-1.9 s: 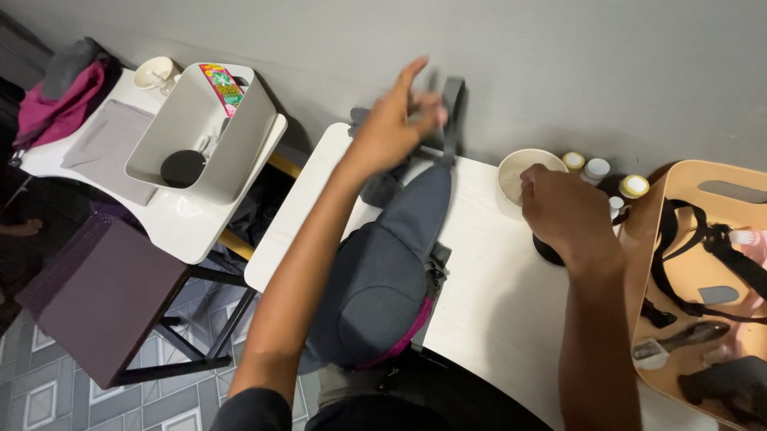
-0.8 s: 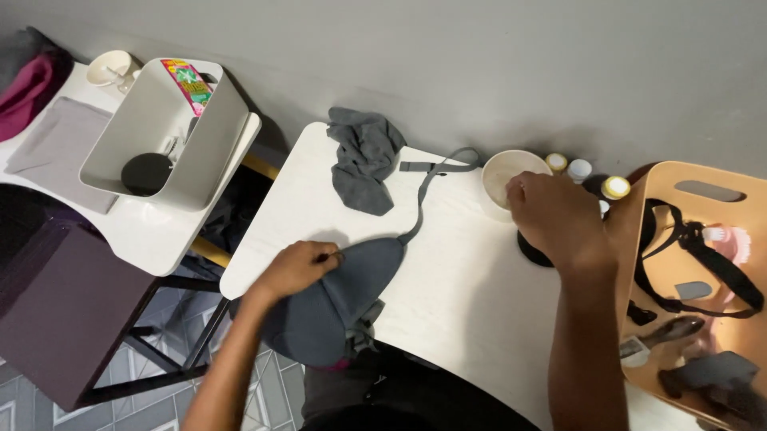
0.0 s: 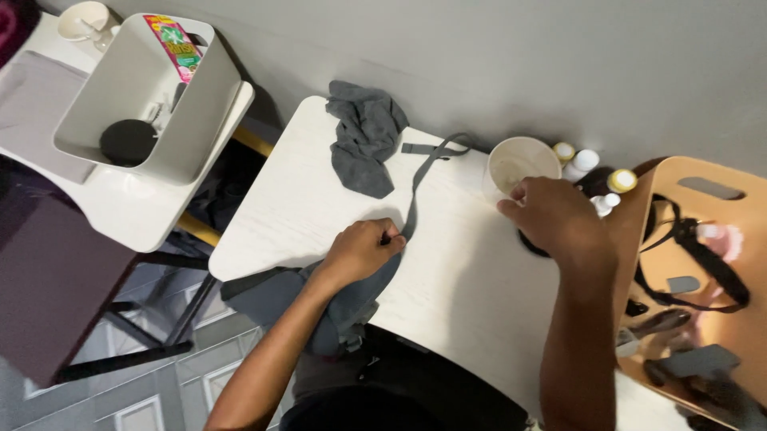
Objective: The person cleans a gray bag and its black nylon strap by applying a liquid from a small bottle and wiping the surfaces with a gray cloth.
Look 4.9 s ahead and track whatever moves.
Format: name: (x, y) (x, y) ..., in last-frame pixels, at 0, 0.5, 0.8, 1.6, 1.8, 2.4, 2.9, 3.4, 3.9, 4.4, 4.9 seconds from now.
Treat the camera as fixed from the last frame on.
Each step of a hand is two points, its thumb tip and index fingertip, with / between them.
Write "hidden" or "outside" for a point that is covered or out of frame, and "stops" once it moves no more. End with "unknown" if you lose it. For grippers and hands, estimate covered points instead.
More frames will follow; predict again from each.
gray sling bag with strap: (333, 311) (303, 310) (270, 306) (280, 302) (283, 308) (283, 308) (281, 306) (283, 303) (277, 300) (288, 300) (288, 299)
small white toothbrush: (511, 186) (512, 190) (512, 190) (512, 190) (512, 190) (512, 190) (512, 190) (512, 190) (512, 190) (503, 172) (512, 177)
left hand: (399, 243)/(397, 250) (394, 245)/(390, 244) (373, 254)/(366, 262) (378, 239)/(377, 244) (377, 238)/(378, 244) (374, 241)/(375, 245) (373, 240)/(373, 246) (374, 232)/(375, 233) (364, 272)/(363, 252) (396, 294)/(373, 254) (394, 291)/(379, 255)
right hand: (505, 205)/(515, 199) (401, 207)/(422, 235) (429, 114)/(413, 129) (416, 109)/(420, 125) (417, 132)/(426, 151) (406, 152)/(436, 142) (419, 154)/(444, 133) (405, 199)/(400, 173) (394, 206)/(419, 173) (503, 180)/(512, 175) (541, 193)/(536, 205)

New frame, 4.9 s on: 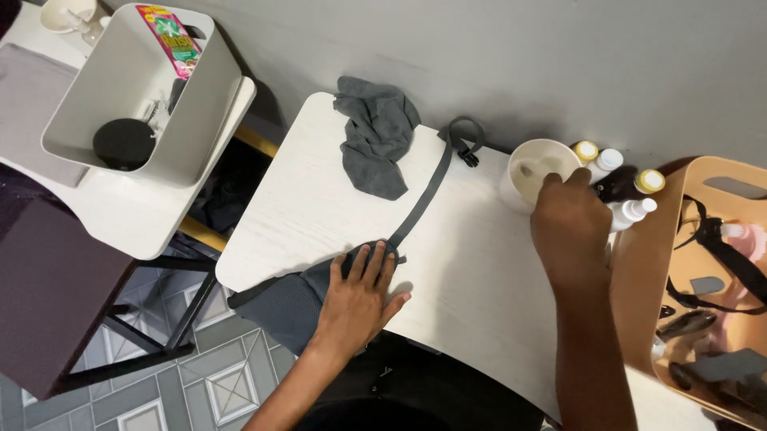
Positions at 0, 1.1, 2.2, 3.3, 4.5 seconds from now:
small white toothbrush: (532, 175) (494, 200) (432, 224) (437, 214) (415, 238)
left hand: (410, 295)/(392, 257) (389, 282)/(390, 255) stops
right hand: (562, 191)/(556, 203) (520, 223)/(512, 208) (451, 245)/(443, 236) (451, 244)/(445, 233) (439, 256)/(433, 246)

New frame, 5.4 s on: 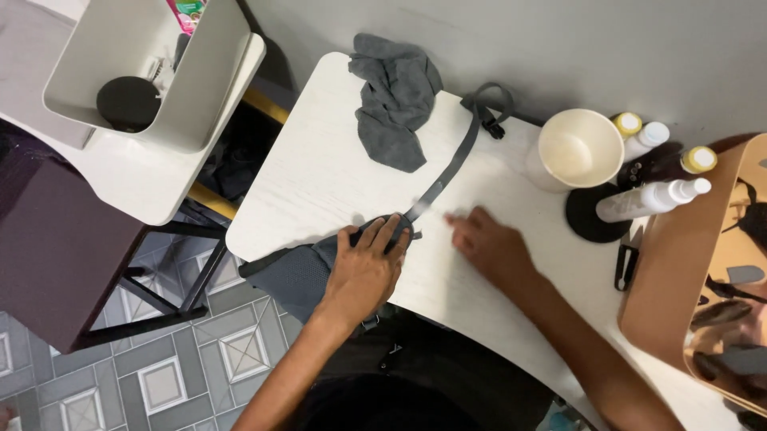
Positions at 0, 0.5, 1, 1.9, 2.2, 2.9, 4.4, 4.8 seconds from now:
small white toothbrush: (437, 214) (429, 225) (573, 149) (458, 186) (467, 181) (471, 183) (439, 218) (457, 195)
right hand: (455, 235)/(455, 230) (452, 241)/(451, 234) (591, 178)/(588, 183) (484, 204)/(470, 193) (487, 198)/(476, 188) (484, 212)/(473, 196) (465, 227)/(462, 227) (479, 222)/(466, 210)

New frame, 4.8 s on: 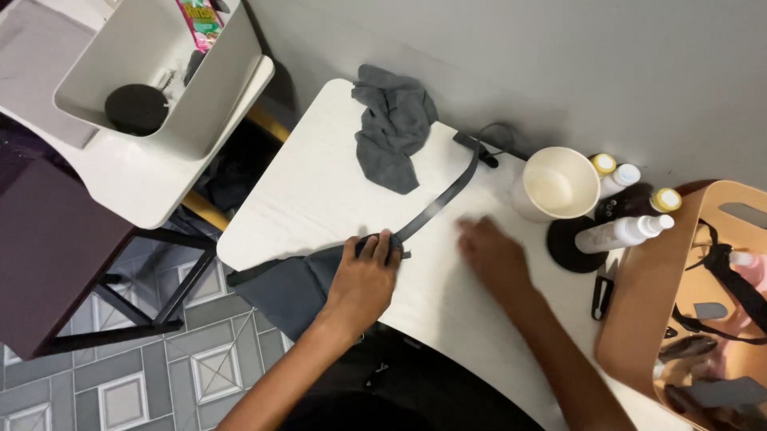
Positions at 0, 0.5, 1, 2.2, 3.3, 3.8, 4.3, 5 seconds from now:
gray sling bag with strap: (302, 292) (298, 289) (298, 288) (297, 285) (300, 290) (296, 303) (311, 311) (312, 319)
small white toothbrush: (446, 219) (422, 240) (432, 236) (426, 237) (436, 225) (426, 239) (443, 224) (552, 182)
left hand: (389, 273)/(398, 252) (388, 273)/(399, 254) (393, 275)/(398, 253) (395, 275)/(399, 255) (389, 245)/(386, 243) (374, 270)/(367, 265) (375, 275)/(369, 265) (370, 269)/(373, 263)
right hand: (465, 247)/(454, 234) (450, 254)/(445, 242) (453, 253)/(450, 234) (444, 252)/(441, 242) (456, 245)/(458, 243) (441, 252)/(446, 251) (458, 244)/(457, 238) (569, 194)/(565, 195)

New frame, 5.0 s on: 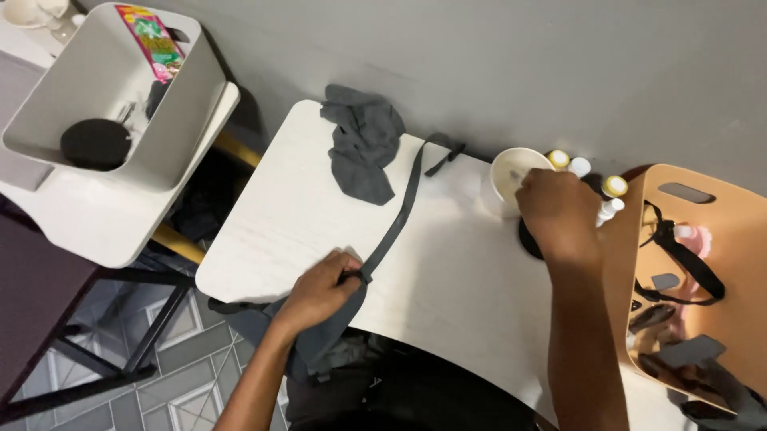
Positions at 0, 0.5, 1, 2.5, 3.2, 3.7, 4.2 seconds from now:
small white toothbrush: (518, 178) (404, 233) (408, 225) (432, 221) (422, 229) (403, 250) (448, 206)
left hand: (358, 279)/(361, 272) (349, 273)/(337, 288) stops
right hand: (535, 188)/(531, 189) (433, 241)/(424, 233) (428, 237)/(431, 239) (443, 244)/(444, 243) (435, 247)/(438, 245) (428, 271)/(432, 268) (464, 225)/(463, 221)

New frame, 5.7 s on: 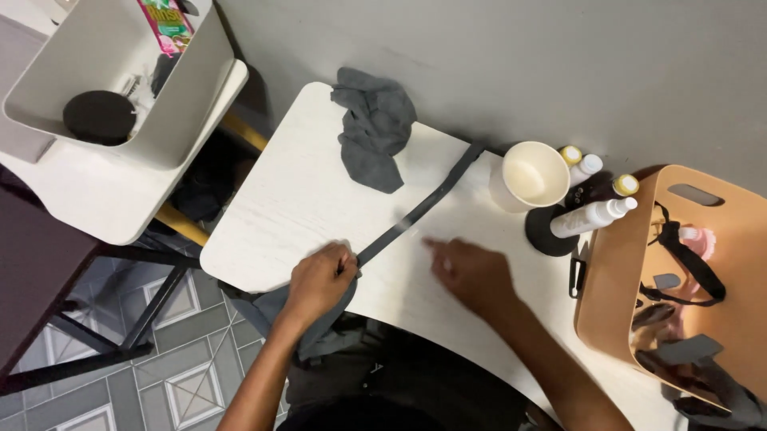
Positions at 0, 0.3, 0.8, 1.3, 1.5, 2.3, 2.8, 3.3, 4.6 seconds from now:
gray sling bag with strap: (306, 328) (314, 327) (310, 325) (317, 329) (312, 327) (318, 322) (315, 325) (315, 324) (322, 317)
small white toothbrush: (417, 233) (434, 222) (410, 244) (451, 211) (387, 261) (447, 209) (417, 241) (399, 254) (375, 275)
left hand: (355, 262)/(344, 277) (356, 263)/(346, 277) (355, 264)/(346, 277) (356, 261)/(346, 278) (356, 261)/(345, 275) (352, 264)/(344, 278) (357, 262)/(346, 278) (356, 260)/(345, 274) (339, 266)/(327, 269)
right hand: (443, 248)/(442, 245) (447, 251)/(446, 241) (432, 265)/(432, 262) (461, 244)/(464, 246) (423, 280)/(403, 266) (453, 241)/(448, 225) (434, 262)/(440, 259) (418, 272)/(423, 269) (395, 293)/(398, 291)

